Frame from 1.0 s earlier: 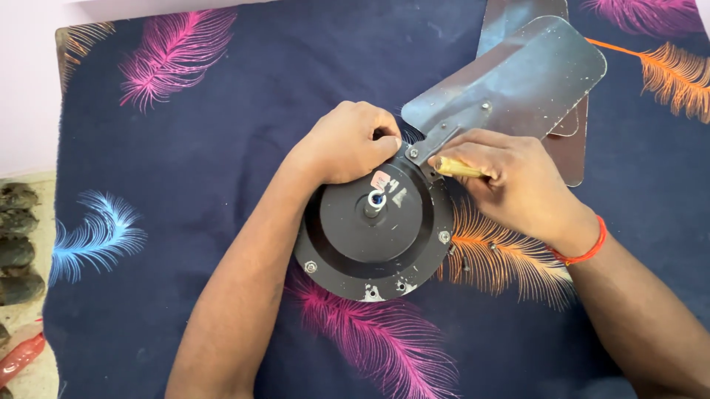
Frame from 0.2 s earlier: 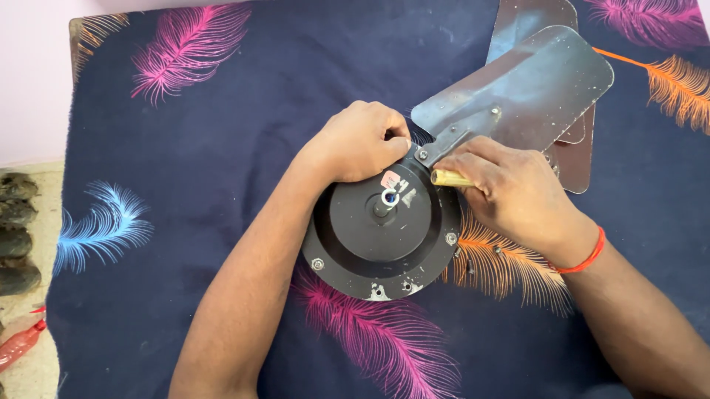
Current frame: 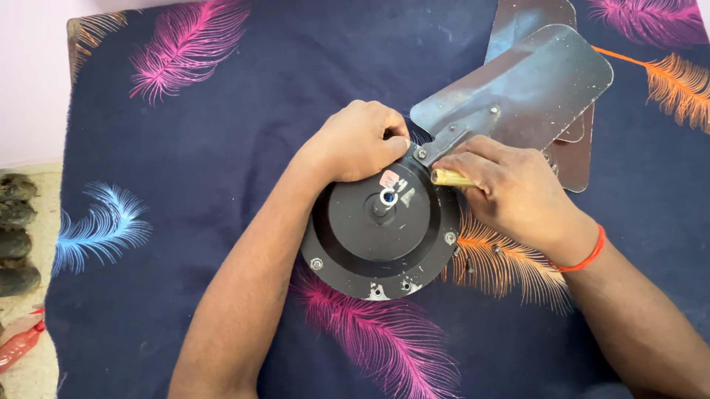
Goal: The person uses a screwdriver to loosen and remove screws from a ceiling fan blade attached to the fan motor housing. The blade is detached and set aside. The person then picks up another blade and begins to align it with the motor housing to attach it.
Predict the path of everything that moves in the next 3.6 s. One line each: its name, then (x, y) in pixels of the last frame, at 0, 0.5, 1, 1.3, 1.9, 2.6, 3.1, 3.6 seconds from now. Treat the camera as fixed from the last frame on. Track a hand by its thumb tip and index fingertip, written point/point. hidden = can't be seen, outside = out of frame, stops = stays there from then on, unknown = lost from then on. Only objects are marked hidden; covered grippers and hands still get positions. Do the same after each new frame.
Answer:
yellow-handled screwdriver: (450, 177) (459, 177) (462, 172) (464, 170) (462, 175) (465, 172) (471, 169) (467, 176)
right hand: (469, 186)/(440, 167) (472, 186)/(440, 165) (468, 183)/(447, 162) (442, 183)/(446, 162) (459, 183)/(440, 166) (462, 182)/(437, 166) (456, 181)/(445, 163) (467, 184)/(440, 167)

